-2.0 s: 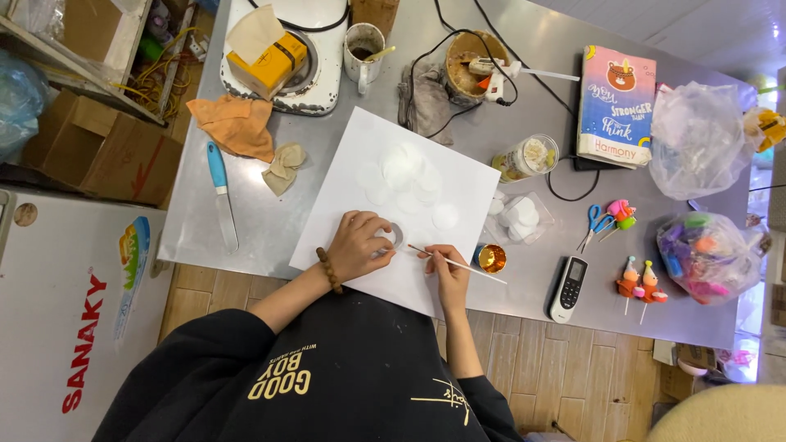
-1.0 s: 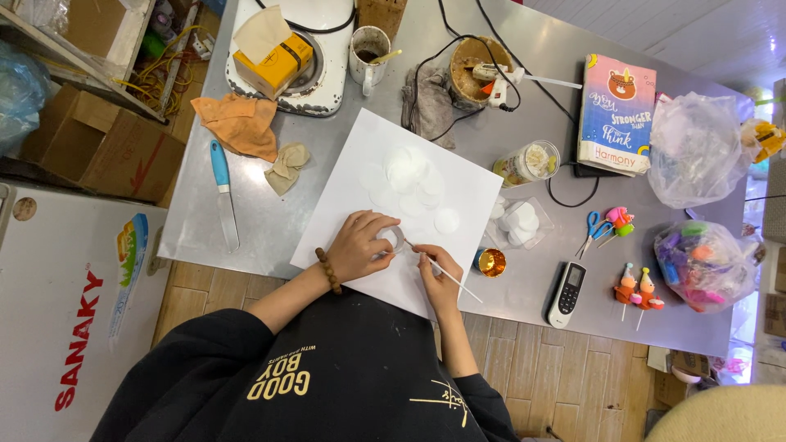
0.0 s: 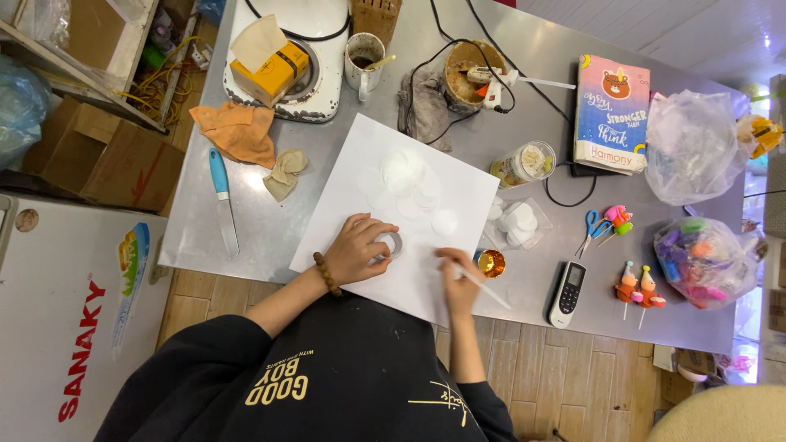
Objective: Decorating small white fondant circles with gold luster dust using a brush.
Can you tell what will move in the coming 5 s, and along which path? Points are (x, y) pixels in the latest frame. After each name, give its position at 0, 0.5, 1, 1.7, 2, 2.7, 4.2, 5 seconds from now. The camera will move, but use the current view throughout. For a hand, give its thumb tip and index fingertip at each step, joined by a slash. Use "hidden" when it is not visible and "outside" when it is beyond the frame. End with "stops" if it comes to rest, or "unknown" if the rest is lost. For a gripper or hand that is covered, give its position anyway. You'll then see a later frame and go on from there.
thin white paintbrush: (474, 280) (510, 275) (443, 272) (438, 266) (444, 269) (437, 266) (433, 292) (429, 291)
left hand: (389, 256)/(384, 255) (385, 281)/(394, 241) (383, 282)/(387, 239) (386, 246)/(380, 245) (387, 243)/(382, 245) (384, 243)/(382, 245) (399, 273)/(388, 260) (400, 270)/(388, 259)
right hand: (445, 258)/(437, 252) (495, 267)/(498, 267) (419, 263)/(419, 256) (411, 255)/(411, 251) (418, 257)/(418, 252) (409, 255)/(408, 250) (410, 277)/(409, 274) (404, 274)/(402, 271)

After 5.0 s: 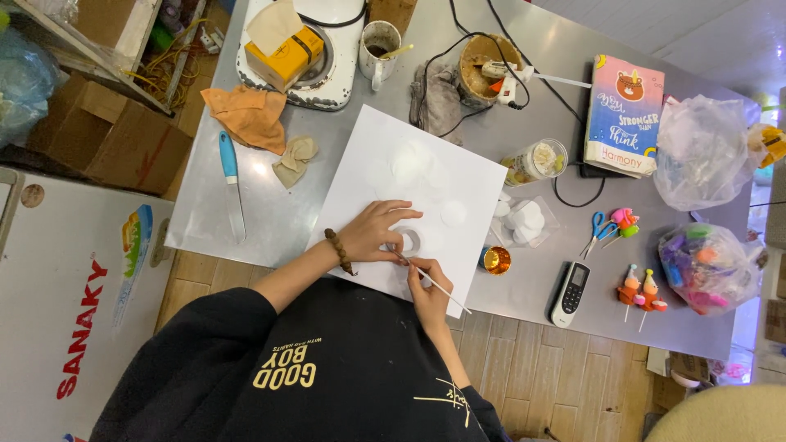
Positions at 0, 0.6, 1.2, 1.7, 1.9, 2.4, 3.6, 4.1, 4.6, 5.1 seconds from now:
thin white paintbrush: (435, 284) (515, 274) (457, 254) (447, 244) (444, 244) (492, 254) (482, 264) stops
left hand: (406, 262)/(394, 250) (403, 240)/(389, 232) (397, 232)/(392, 230) (396, 233)/(391, 229) (397, 232)/(391, 229) (399, 230)/(395, 218) (422, 236)/(419, 232) (412, 249)/(412, 231) (400, 214)/(399, 207) (393, 192)/(380, 169)
right hand: (410, 266)/(408, 263) (499, 263)/(502, 264) (429, 243)/(430, 239) (422, 239)/(422, 234) (417, 239)/(416, 235) (467, 242)/(467, 240) (457, 250)/(458, 248) (461, 244)/(455, 236) stops

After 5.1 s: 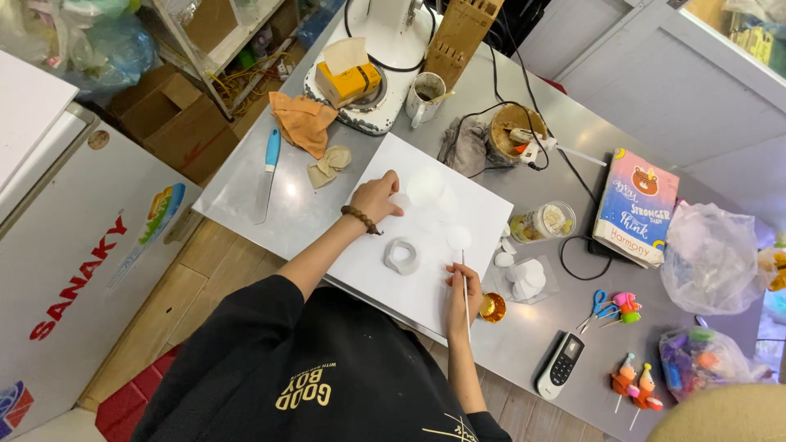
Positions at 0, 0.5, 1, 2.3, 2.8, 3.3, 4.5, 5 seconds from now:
thin white paintbrush: (465, 298) (439, 314) (433, 310) (422, 303) (422, 303) (423, 302) (411, 304) (416, 300)
white fondant circle: (400, 203) (382, 257) (393, 266) (397, 266) stops
left hand: (401, 216)/(394, 192) (381, 255)/(389, 242) (384, 263)/(383, 251) (387, 263)/(383, 253) (387, 261)/(383, 254) (388, 260)/(383, 255) (399, 265)/(395, 262) (397, 260)/(395, 257)
right hand: (458, 273)/(453, 265) (432, 288)/(442, 282) (417, 280)/(434, 283) (401, 272)/(426, 282) (399, 271)/(425, 281) (401, 271)/(425, 281) (401, 272)/(408, 284) (405, 270)/(410, 281)

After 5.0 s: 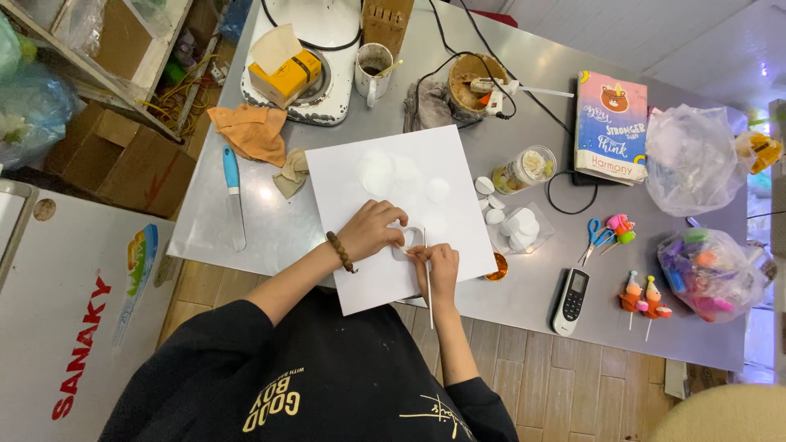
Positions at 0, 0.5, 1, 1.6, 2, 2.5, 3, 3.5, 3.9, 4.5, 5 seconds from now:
thin white paintbrush: (429, 277) (430, 275) (531, 284) (506, 277) (526, 304) (429, 280) (428, 276) (429, 274) (430, 273) (428, 274) (415, 278)
white fondant circle: hidden hidden hidden (359, 203) (360, 208) (393, 258) (391, 254) stops
left hand: (400, 243)/(397, 242) (400, 252)/(393, 248) (404, 265)/(391, 261) (364, 201)/(352, 181) (368, 205)/(361, 199) (387, 253)/(385, 246) (384, 248)/(375, 240) stops
right hand: (411, 251)/(419, 261) (405, 252)/(418, 260) (535, 265)/(533, 267) (501, 259)/(495, 275) (533, 281)/(527, 284) (408, 262)/(424, 259) (401, 257)/(424, 258) (402, 255)/(427, 256) (402, 256)/(429, 256) (401, 255)/(428, 256) (391, 257)/(408, 266)

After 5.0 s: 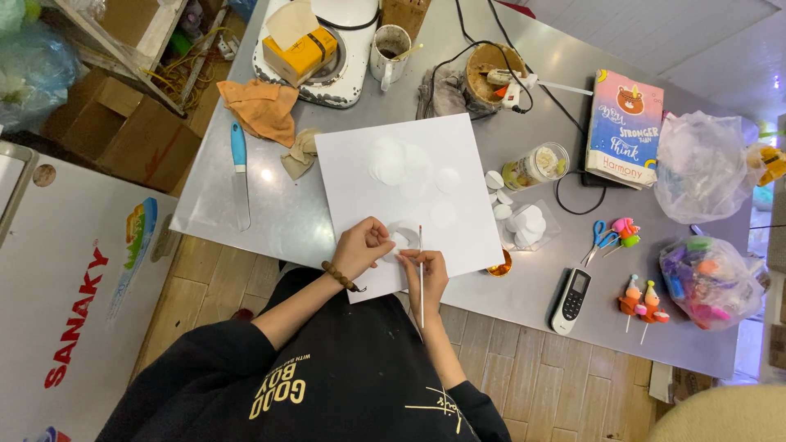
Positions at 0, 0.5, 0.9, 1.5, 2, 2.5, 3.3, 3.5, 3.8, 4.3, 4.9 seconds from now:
thin white paintbrush: (421, 276) (425, 273) (429, 271) (531, 300) (534, 290) (542, 299) (463, 265) (463, 270) (439, 272) (438, 272) (469, 234)
left hand: (389, 248)/(384, 240) (398, 249)/(385, 244) (395, 250)/(386, 246) (408, 257)/(394, 257) (405, 256)/(393, 257) (407, 257)/(399, 253) (407, 259)/(400, 254) (408, 260)/(399, 253) (405, 264)/(399, 255) (404, 263)/(399, 255) (405, 231)/(389, 229)
right hand: (398, 254)/(415, 263) (398, 257)/(417, 262) (402, 257)/(418, 259) (537, 279)/(532, 281) (533, 277)/(519, 273) (529, 277)/(522, 282) (443, 255)/(444, 259) (442, 257)/(443, 260) (413, 263)/(415, 263) (413, 263)/(415, 263) (443, 224)/(463, 226)

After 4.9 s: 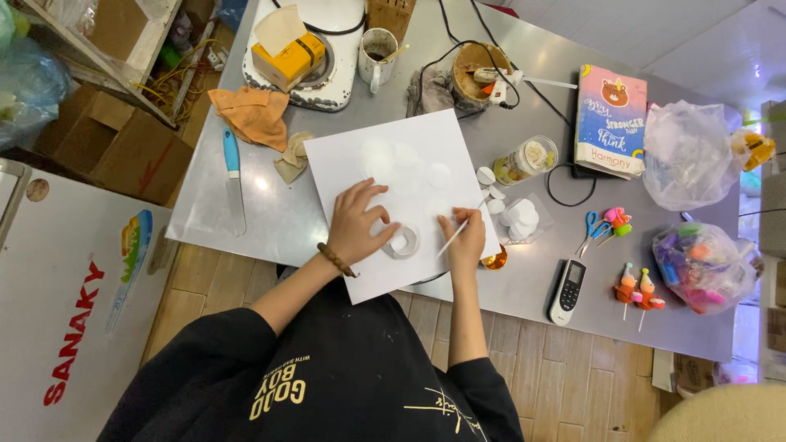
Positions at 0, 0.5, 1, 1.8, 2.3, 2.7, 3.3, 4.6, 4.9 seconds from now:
thin white paintbrush: (463, 226) (473, 247) (437, 268) (434, 267) (436, 262) (435, 262) (439, 259) (431, 273) (432, 266)
white fondant circle: (438, 210) (435, 224) (398, 250) (397, 251) (398, 248) (398, 248) (401, 246) stops
left hand: (400, 224)/(384, 222) (387, 233)/(380, 233) (387, 248)/(381, 247) (384, 248)/(378, 250) (393, 244)/(383, 248) (395, 241)/(384, 246) (410, 239)/(404, 218) (407, 246)/(401, 243) (405, 244)/(398, 238)
right hand: (438, 217)/(457, 219) (445, 224)/(475, 228) (407, 254)/(439, 255) (406, 254)/(437, 253) (406, 252)/(436, 250) (406, 252)/(435, 249) (410, 249)/(436, 248) (410, 250)/(426, 264) (413, 246)/(423, 260)

